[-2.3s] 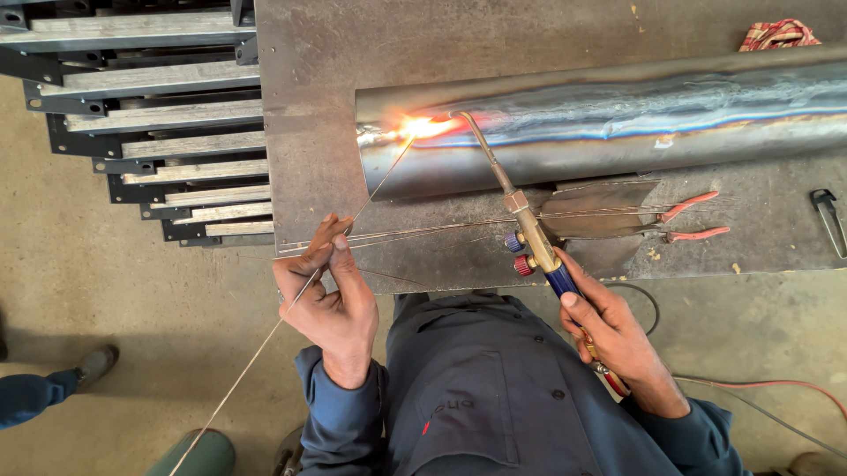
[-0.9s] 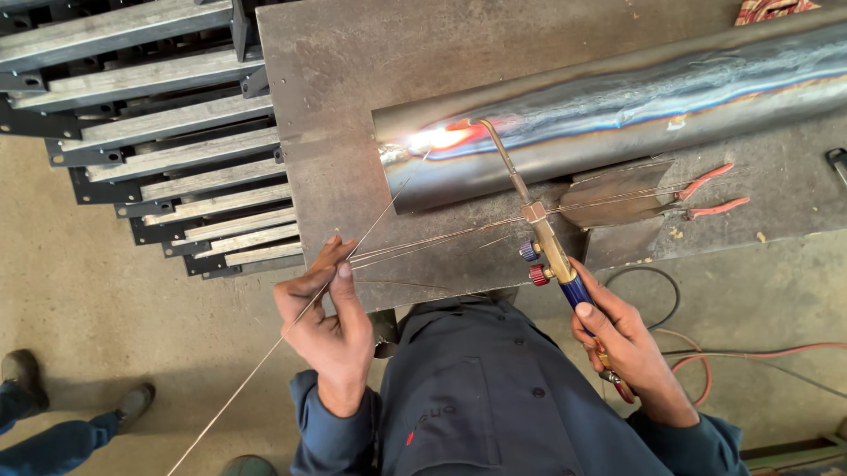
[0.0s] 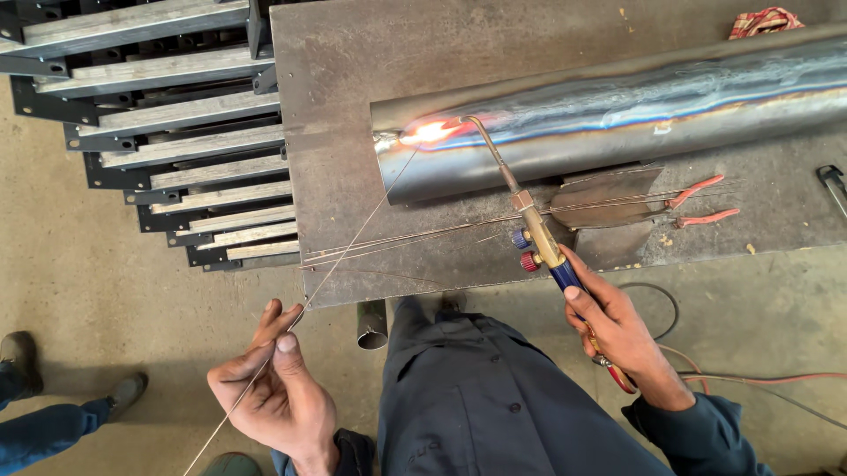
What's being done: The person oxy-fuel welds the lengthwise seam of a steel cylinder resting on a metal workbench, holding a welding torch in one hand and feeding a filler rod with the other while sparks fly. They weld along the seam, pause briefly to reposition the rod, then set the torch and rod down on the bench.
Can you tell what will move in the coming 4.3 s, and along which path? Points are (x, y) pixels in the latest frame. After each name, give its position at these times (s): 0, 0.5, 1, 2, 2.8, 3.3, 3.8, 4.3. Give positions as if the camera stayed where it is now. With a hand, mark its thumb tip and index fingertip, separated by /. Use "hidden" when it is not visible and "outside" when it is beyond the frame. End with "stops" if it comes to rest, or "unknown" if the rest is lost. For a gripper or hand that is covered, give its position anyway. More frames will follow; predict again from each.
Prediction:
brass welding torch with blue handle: (540, 235) (538, 243) (532, 245) (529, 243) (527, 242) stops
thin metal filler rod: (299, 315) (287, 297) (280, 291) (277, 289) (273, 286) (270, 287) stops
left hand: (283, 335)/(265, 358) (254, 324)/(240, 352) (256, 311)/(241, 340) (255, 306)/(253, 321) (250, 304)/(239, 325) (251, 300)/(249, 313) stops
right hand: (569, 291)/(562, 250) (561, 302)/(556, 260) (555, 306)/(552, 262) (553, 303)/(548, 259) stops

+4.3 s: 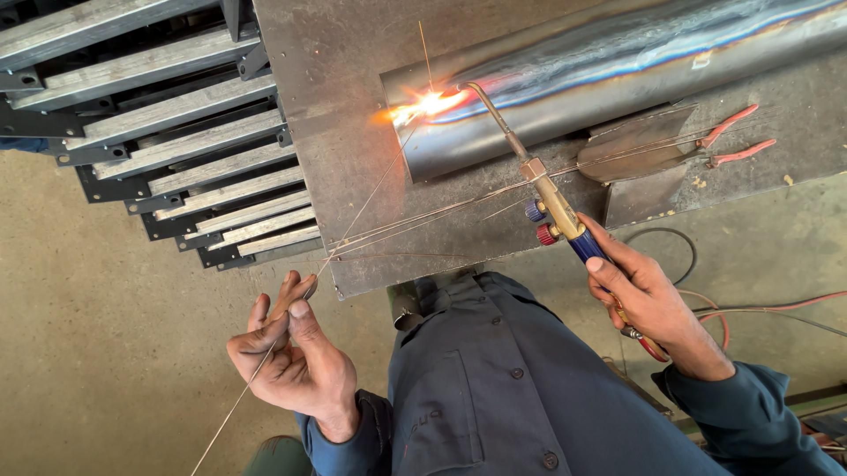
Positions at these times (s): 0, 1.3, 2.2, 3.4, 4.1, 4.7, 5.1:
left hand: (296, 301)/(290, 321) (297, 296)/(290, 317) (294, 290)/(284, 317) (296, 287)/(289, 308) (297, 282)/(291, 299) stops

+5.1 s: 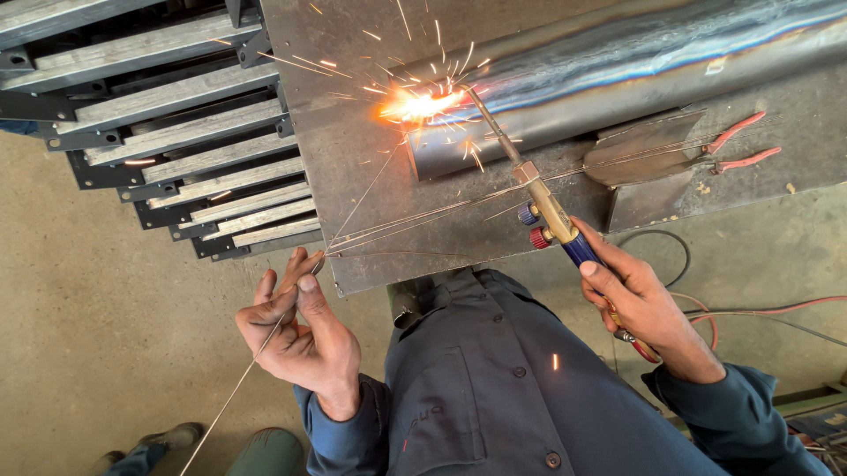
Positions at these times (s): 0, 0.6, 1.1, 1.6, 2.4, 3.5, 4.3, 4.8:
left hand: (302, 276)/(292, 299) (303, 275)/(293, 295) (305, 271)/(294, 291) (308, 270)/(304, 279) (309, 263)/(303, 283) stops

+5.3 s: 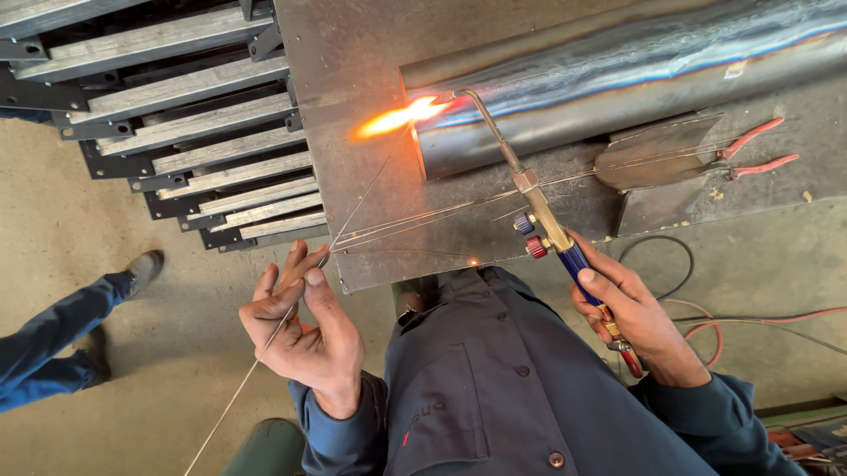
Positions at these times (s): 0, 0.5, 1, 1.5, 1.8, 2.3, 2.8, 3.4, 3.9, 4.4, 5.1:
left hand: (310, 271)/(298, 292) (318, 261)/(305, 283) (315, 257)/(303, 281) (314, 257)/(302, 277) (314, 260)/(304, 279) (316, 267)/(304, 285) (310, 268)/(300, 293) (315, 259)/(303, 280) (316, 259)/(304, 280) (318, 260)/(305, 281) (323, 246)/(312, 266)

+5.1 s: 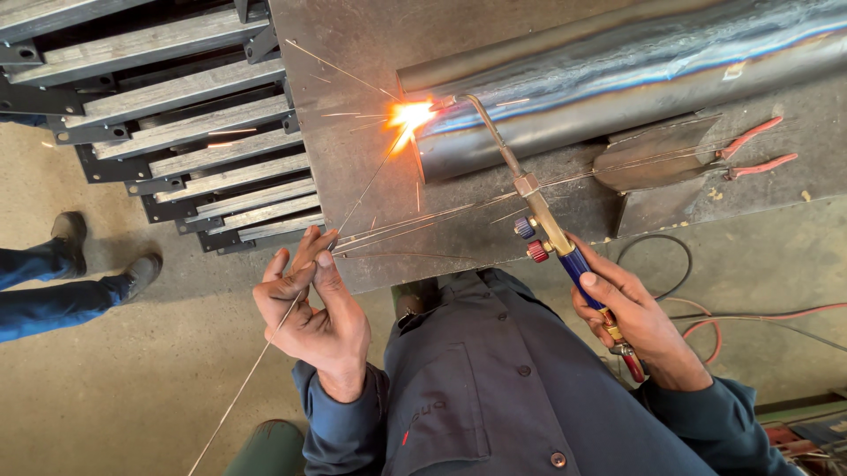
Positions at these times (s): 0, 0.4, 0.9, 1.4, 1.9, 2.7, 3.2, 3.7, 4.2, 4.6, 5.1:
left hand: (321, 253)/(310, 273) (321, 253)/(308, 274) (323, 255)/(310, 276) (329, 244)/(317, 265) (324, 243)/(314, 263) (326, 243)/(313, 263) (333, 235)/(319, 254) (332, 236)/(318, 254) (335, 231)/(322, 251) (334, 236)/(322, 256) (328, 240)/(315, 257)

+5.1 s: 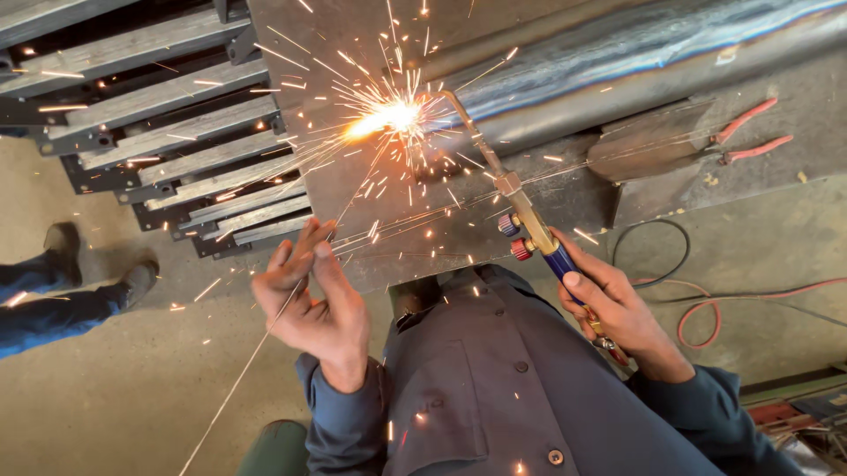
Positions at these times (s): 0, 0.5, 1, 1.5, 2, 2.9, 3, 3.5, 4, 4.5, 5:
brass welding torch with blue handle: (531, 218) (584, 218) (617, 229) (628, 234) (607, 253) (588, 276) (609, 275) (719, 258) (783, 192) (784, 155) (770, 145)
thin metal filler rod: (291, 296) (332, 290) (401, 195) (407, 183) stops
left hand: (320, 248)/(308, 266) (405, 239)/(407, 225) (485, 156)/(495, 153) (489, 172)/(487, 165) (591, 274)/(602, 297) (572, 273)/(576, 269) (596, 275)/(598, 280) (722, 268)/(714, 265) (740, 257)/(726, 246) (677, 206)/(665, 180) (632, 227)/(610, 177)
right hand: (569, 279)/(553, 233) (612, 288)/(597, 235) (637, 300)/(627, 244) (651, 299)/(639, 248) (630, 314)/(618, 266) (620, 337)/(604, 278) (640, 337)/(630, 274) (741, 302)/(735, 273) (812, 225)/(818, 196) (815, 182)/(815, 149) (796, 167)/(798, 128)

